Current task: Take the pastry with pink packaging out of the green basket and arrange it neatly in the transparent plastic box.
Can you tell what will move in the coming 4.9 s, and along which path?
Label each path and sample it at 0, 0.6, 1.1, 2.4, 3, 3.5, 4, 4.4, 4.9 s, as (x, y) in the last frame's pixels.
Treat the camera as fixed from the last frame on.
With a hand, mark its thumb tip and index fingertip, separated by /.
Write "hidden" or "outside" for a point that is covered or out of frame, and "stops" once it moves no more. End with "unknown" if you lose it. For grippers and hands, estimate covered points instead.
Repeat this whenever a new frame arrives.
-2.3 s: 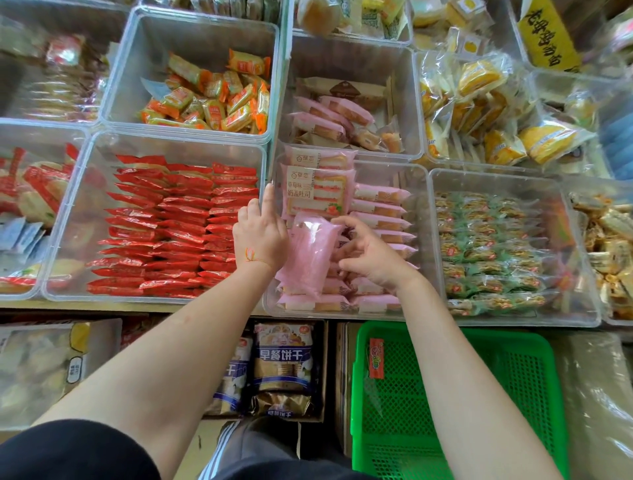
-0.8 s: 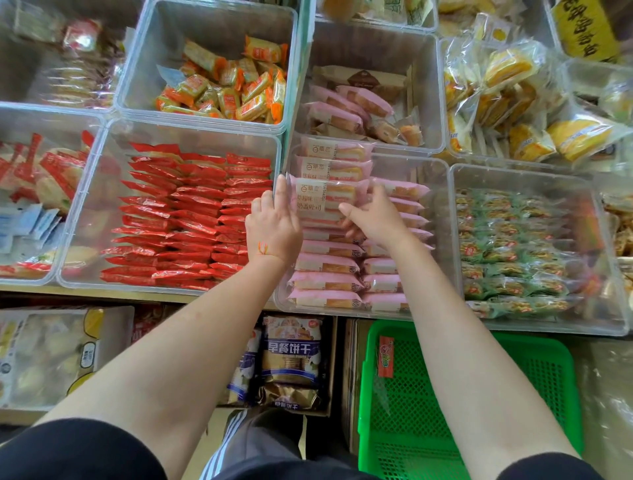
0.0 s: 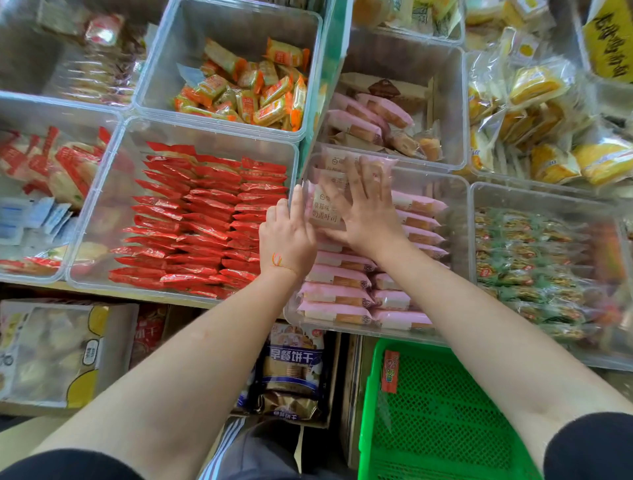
left hand: (304, 216)/(294, 188) (305, 216)/(295, 186) (301, 253)/(286, 221) (328, 283)/(332, 258) (363, 296)/(362, 276) (363, 294)/(365, 259) (363, 281)/(350, 273) (363, 269)/(356, 254) (363, 278)/(360, 248)
right hand: (319, 227)/(328, 171) (368, 227)/(385, 191) (365, 288)/(376, 256) (409, 316)/(411, 317) (393, 304)/(383, 282) (390, 288)/(386, 258) (384, 279)/(383, 254) (385, 264)/(389, 244) (392, 273)/(379, 252)

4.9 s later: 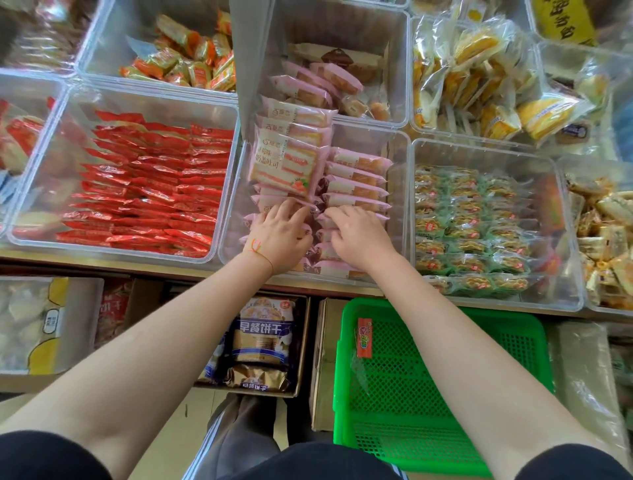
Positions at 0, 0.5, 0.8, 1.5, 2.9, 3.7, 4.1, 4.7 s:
pink-wrapped pastry packet: (288, 163) (288, 163) (288, 163) (288, 163) (287, 171) (281, 161) (276, 175) (268, 168)
left hand: (309, 233)/(307, 207) (307, 235)/(301, 210) (305, 235)/(299, 209) (303, 236)/(298, 213) (251, 185)/(232, 152) (246, 191)/(231, 152) stops
right hand: (336, 228)/(326, 210) (335, 216)/(338, 207) (323, 210)/(328, 197) (327, 198)/(331, 171) (283, 188)/(319, 156) (295, 193)/(289, 139) (266, 206)/(258, 156) (257, 158)/(264, 124)

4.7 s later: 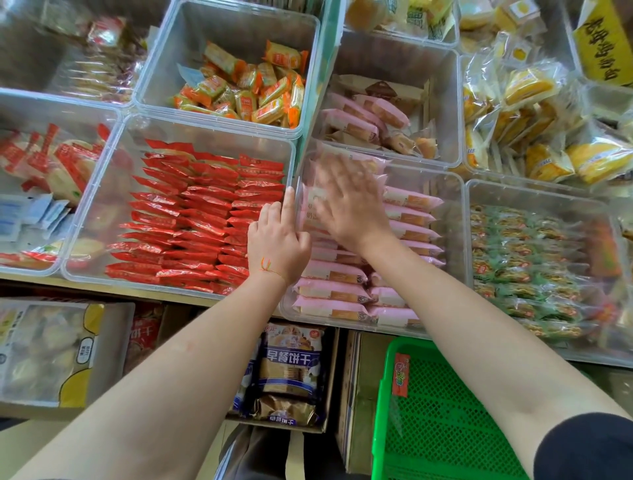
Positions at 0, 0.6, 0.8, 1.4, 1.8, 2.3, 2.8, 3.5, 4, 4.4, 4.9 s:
left hand: (301, 229)/(286, 189) (304, 240)/(299, 197) (314, 243)/(328, 200) (311, 245)/(326, 214) (340, 228)/(341, 173) (331, 216)/(314, 174) (301, 236)/(276, 194) (305, 236)/(277, 192) (238, 232)/(230, 192) (116, 216)/(107, 169) (120, 211)/(130, 183)
right hand: (316, 198)/(322, 162) (314, 190)/(315, 174) (350, 184)/(358, 156) (315, 173)/(321, 145) (341, 195)/(351, 162) (349, 188)/(366, 155) (310, 232)/(317, 183) (351, 238)/(385, 191) (279, 253)/(292, 231) (177, 263)/(194, 237) (184, 227)/(190, 221)

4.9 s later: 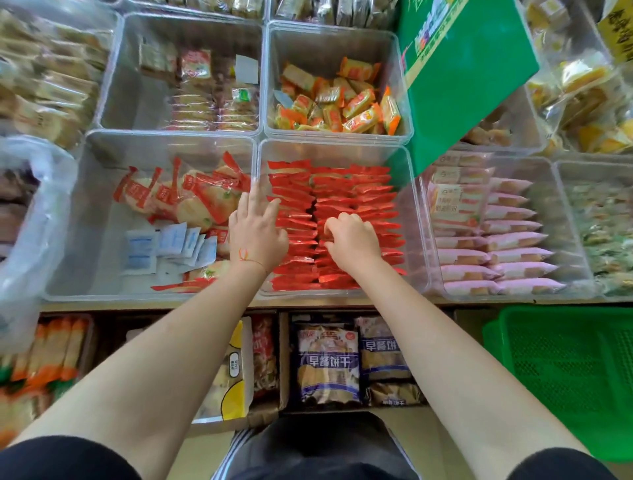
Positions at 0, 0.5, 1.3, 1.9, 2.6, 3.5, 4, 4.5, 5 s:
left hand: (277, 229)/(275, 203) (275, 233)/(278, 223) (265, 241)/(267, 205) (265, 237)/(268, 204) (263, 212)/(261, 180) (261, 206)/(256, 178) stops
right hand: (330, 235)/(330, 229) (332, 229)/(330, 231) (304, 268)/(294, 271) (298, 278)/(293, 279) (302, 225)/(297, 227) (300, 207)/(298, 210) (300, 195)/(297, 190) (290, 198)/(280, 200) (302, 182)/(295, 187)

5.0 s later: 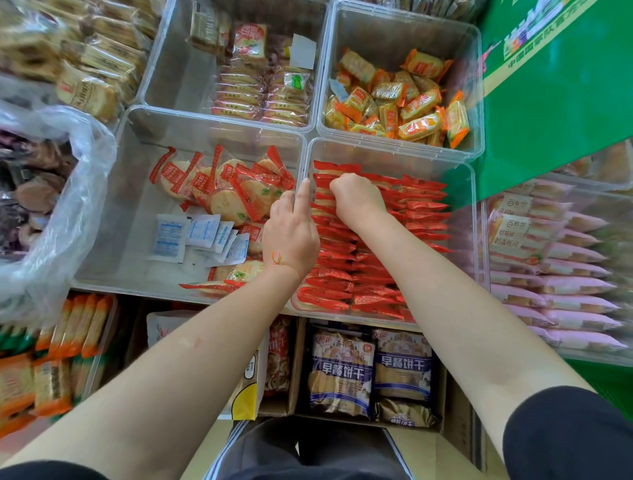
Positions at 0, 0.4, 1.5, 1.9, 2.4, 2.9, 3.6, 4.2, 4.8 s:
left hand: (302, 214)/(301, 180) (301, 215)/(300, 180) (302, 215)/(301, 180) (310, 213)/(302, 180) (304, 217)/(303, 181) (303, 216)/(302, 181) (332, 252)/(316, 208) stops
right hand: (349, 190)/(340, 194) (338, 196)/(335, 204) (346, 175)/(345, 171) (323, 214)/(333, 186) (315, 216)/(323, 186) (333, 222)/(344, 188) (354, 230)/(372, 201) (371, 205)/(381, 180) (380, 183)/(388, 180)

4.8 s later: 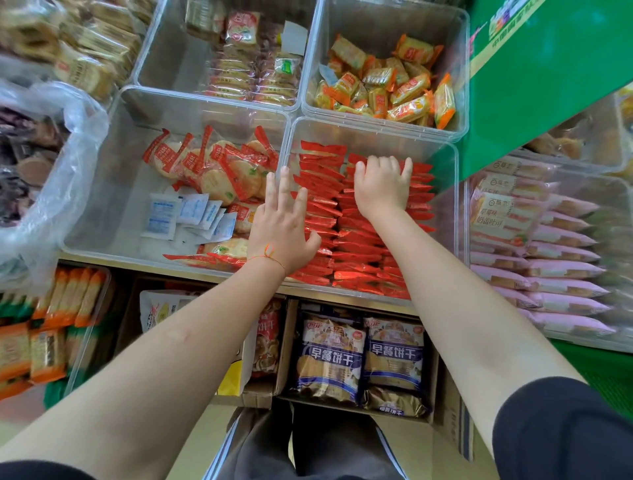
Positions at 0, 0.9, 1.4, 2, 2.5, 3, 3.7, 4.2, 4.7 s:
left hand: (315, 228)/(300, 184) (315, 227)/(300, 187) (315, 228)/(300, 189) (315, 228)/(299, 192) (314, 227)/(298, 193) (313, 228)/(297, 199) (312, 229)/(295, 206) (329, 246)/(313, 249) (321, 261)/(307, 259)
right hand: (364, 162)/(374, 162) (391, 143)/(385, 142) (381, 161)/(376, 161) (386, 153)/(381, 156) (379, 170)/(376, 169) (367, 180)/(369, 180) (344, 241)/(358, 220) (355, 277)/(363, 257) (360, 241)/(366, 244)

